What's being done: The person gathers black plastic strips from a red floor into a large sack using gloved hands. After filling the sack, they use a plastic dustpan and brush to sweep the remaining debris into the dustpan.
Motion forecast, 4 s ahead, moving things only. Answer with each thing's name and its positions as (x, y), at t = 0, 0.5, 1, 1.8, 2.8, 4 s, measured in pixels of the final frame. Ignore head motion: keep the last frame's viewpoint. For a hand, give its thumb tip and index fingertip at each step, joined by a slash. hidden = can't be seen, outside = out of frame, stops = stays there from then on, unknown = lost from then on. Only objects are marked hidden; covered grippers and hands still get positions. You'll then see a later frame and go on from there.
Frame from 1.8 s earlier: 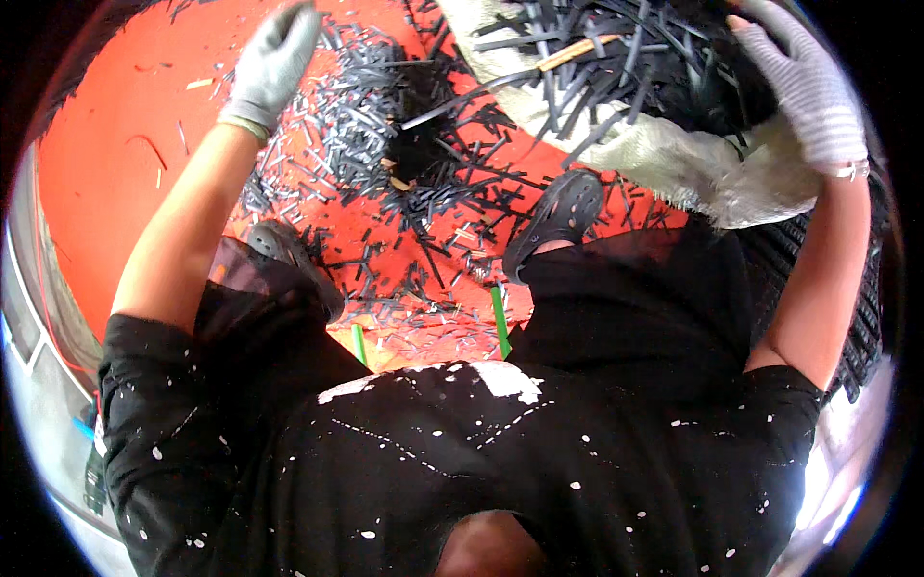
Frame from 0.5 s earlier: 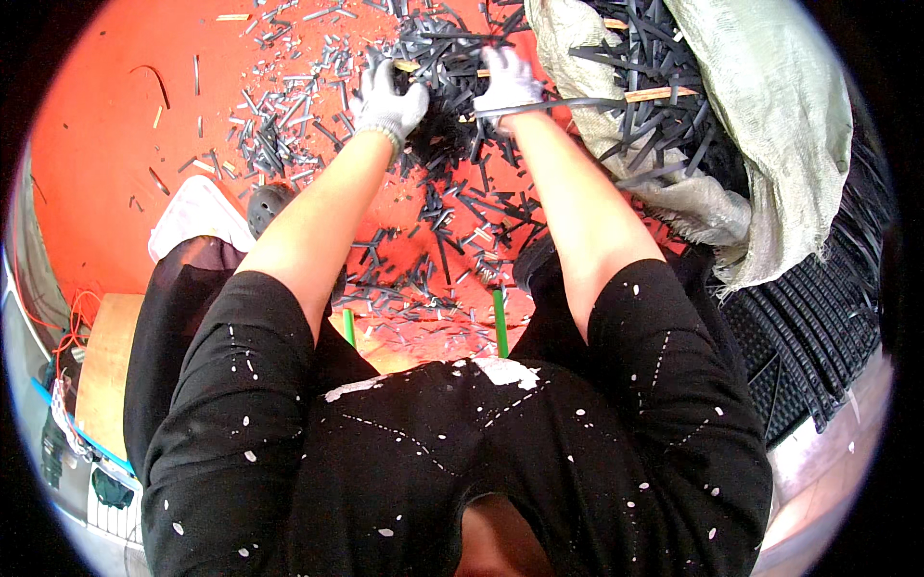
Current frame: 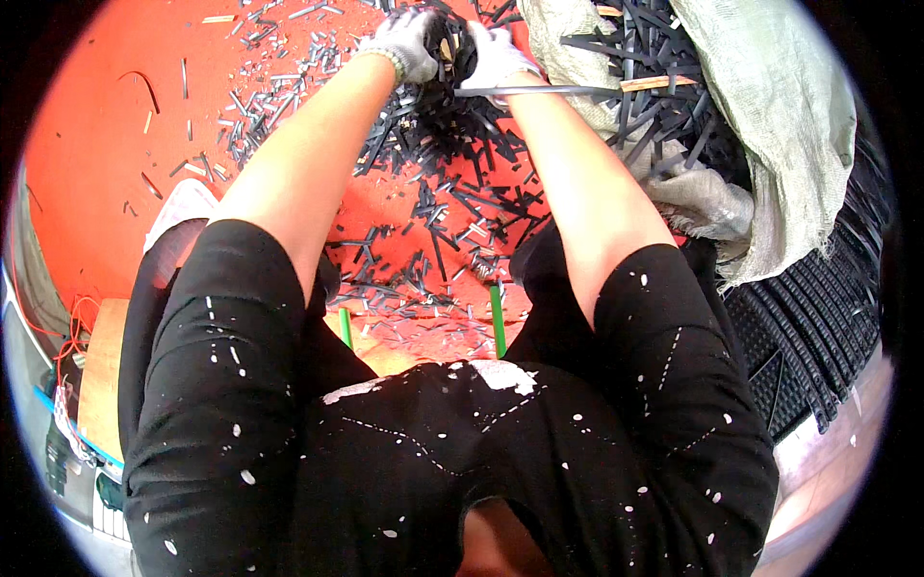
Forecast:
large pale woven sack: (722, 115) (722, 115) (722, 115) (722, 115) (812, 119) (822, 131)
bunch of black plastic strips: (450, 50) (445, 103) (449, 113) (651, 121) hidden hidden
left hand: (428, 66)/(433, 20) (418, 131)/(402, 71) (432, 131)/(439, 93) (678, 110)/(676, 79) (203, 255)/(210, 175) outside
right hand: (466, 87)/(475, 28) (485, 131)/(501, 73) (449, 120)/(448, 83) (685, 112)/(675, 79) (801, 224)/(819, 192) (806, 344)/(824, 278)

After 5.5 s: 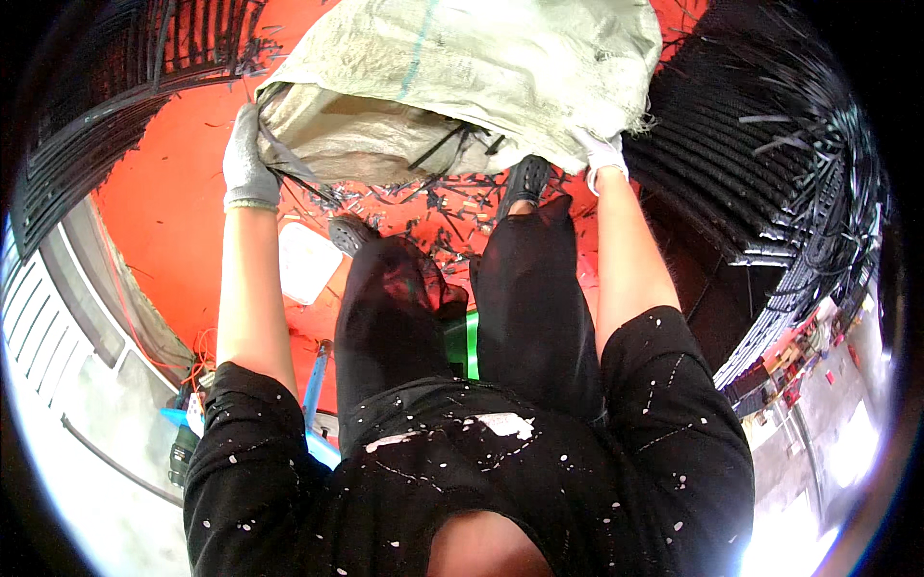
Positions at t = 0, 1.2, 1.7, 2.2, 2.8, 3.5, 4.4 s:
large pale woven sack: (476, 72) (532, 75) (534, 68) (531, 114) (541, 124) (529, 137) (592, 105)
left hand: (251, 109)/(267, 99) (252, 119)/(287, 112) (180, 180)/(215, 162) (287, 46)/(256, 28) (416, 228)/(430, 191) (304, 22)/(250, 21) (474, 74)/(507, 80)
right hand: (577, 130)/(602, 124) (719, 204)/(697, 169) (729, 197)/(714, 172) (654, 258)/(632, 261) (635, 261)/(621, 256) (661, 241)/(634, 249) (671, 295)/(658, 293)

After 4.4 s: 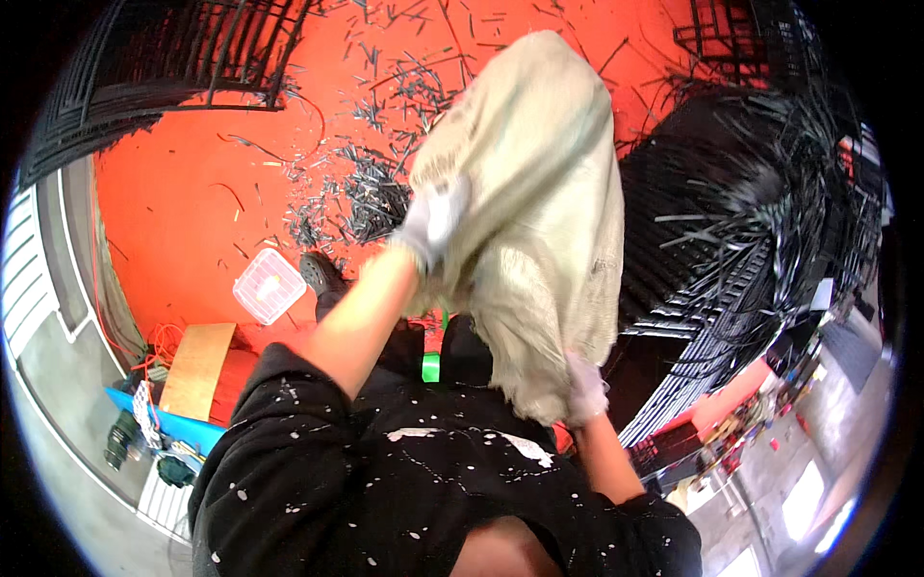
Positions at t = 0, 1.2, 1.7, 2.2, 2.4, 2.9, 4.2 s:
large pale woven sack: (527, 202) (121, 334) (192, 302) stops
clear plastic lid with yellow handle: (269, 286) (269, 286) (269, 286) (272, 286) (270, 290) (271, 286) (617, 240)
left hand: (438, 178)/(460, 184) (100, 448)/(90, 438) (189, 352)/(197, 343) (296, 279)/(294, 287) (290, 255)/(285, 264) (289, 272)/(287, 279) (326, 343)/(312, 328)

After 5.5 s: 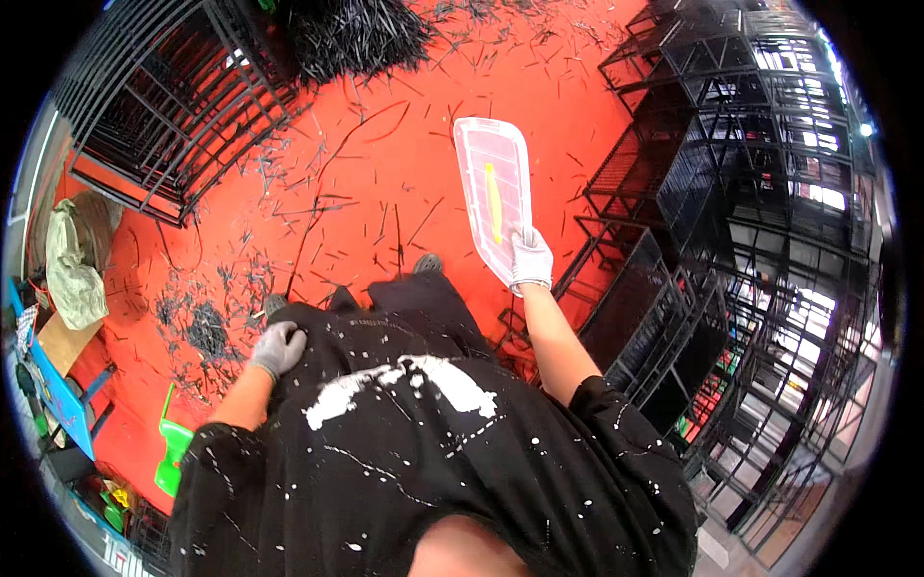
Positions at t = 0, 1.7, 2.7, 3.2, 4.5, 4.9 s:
clear plastic lid with yellow handle: (492, 202) (447, 78) (539, 186) (505, 173) (310, 123) (357, 63)
left hand: (302, 333)/(293, 327) (426, 240)/(422, 236) (405, 257)/(410, 248) (418, 263)/(419, 258) (392, 172)/(386, 184) (409, 109)/(390, 125)
right hand: (511, 235)/(516, 227) (438, 109)/(441, 111) (530, 187)/(529, 193) (514, 179)/(511, 174) (347, 114)/(347, 116) (379, 53)/(378, 51)

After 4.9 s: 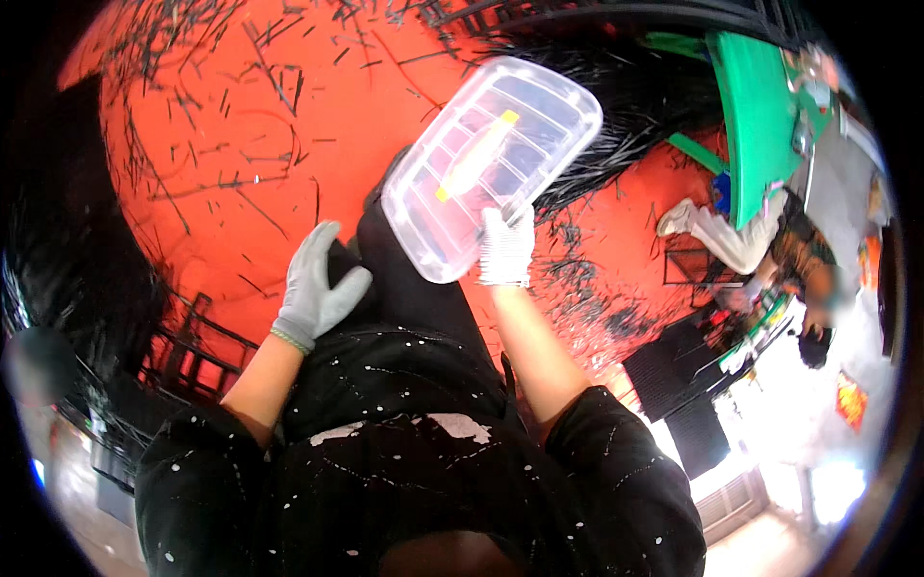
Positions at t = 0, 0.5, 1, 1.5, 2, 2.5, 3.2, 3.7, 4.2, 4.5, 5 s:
clear plastic lid with yellow handle: (481, 159) (350, 343) (368, 356) (393, 389) (387, 342) (327, 331) (240, 232) (227, 132) (259, 148) (248, 209) (277, 354)
left hand: (353, 269)/(331, 231) (343, 388)/(336, 372) (367, 423)/(357, 418) (456, 388)/(450, 382) (457, 395)/(452, 384) (448, 394)/(442, 385) (433, 395)/(428, 388) (429, 391)/(424, 385) (414, 387)/(411, 382) (387, 391)/(385, 388) (314, 394)/(312, 387)
right hand: (484, 206)/(491, 202) (399, 317)/(392, 280) (373, 355)/(365, 345) (388, 390)/(385, 380) (382, 337)/(382, 332) (328, 320)/(324, 320) (252, 223)/(250, 216) (251, 133)/(260, 118) (259, 140)/(263, 120) (255, 211)/(266, 197) (281, 347)/(286, 341)

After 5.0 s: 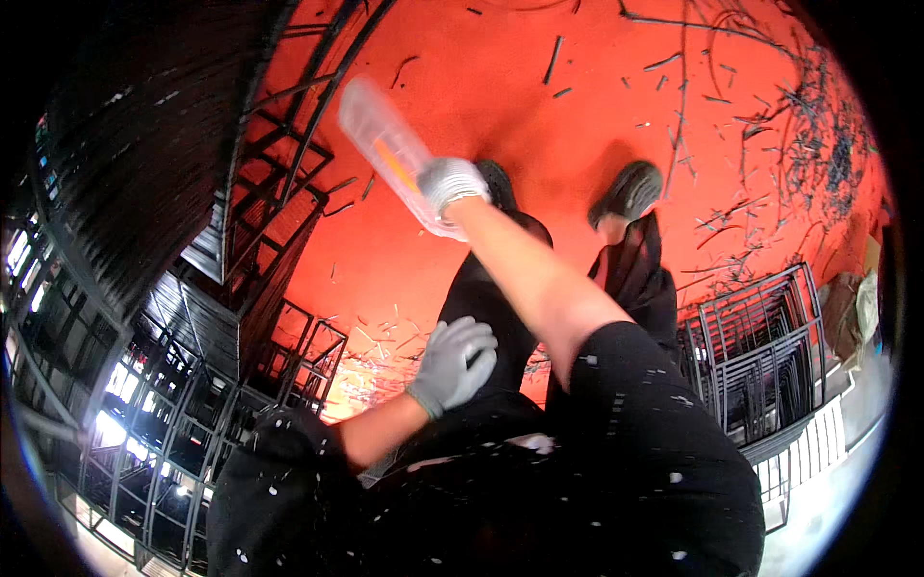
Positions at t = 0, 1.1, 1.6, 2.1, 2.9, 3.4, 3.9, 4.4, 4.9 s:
clear plastic lid with yellow handle: (394, 159) (537, 85) (770, 107) (733, 122) (732, 148) (765, 52) (777, 83) (709, 28) (816, 128)
left hand: (491, 359)/(491, 345) (523, 338)/(525, 331) (525, 332)/(528, 325) (538, 315)/(541, 310) (730, 229)/(732, 221) (775, 182)/(762, 176) (792, 187)/(788, 179) (790, 183)/(783, 176) (798, 178)/(793, 173)
right hand: (430, 182)/(434, 182) (579, 116)/(574, 124) (754, 139)/(757, 142) (739, 153)/(741, 154) (753, 172)/(749, 182) (784, 105)/(774, 109) (791, 95)/(793, 104) (734, 66)/(725, 72) (829, 133)/(825, 147)

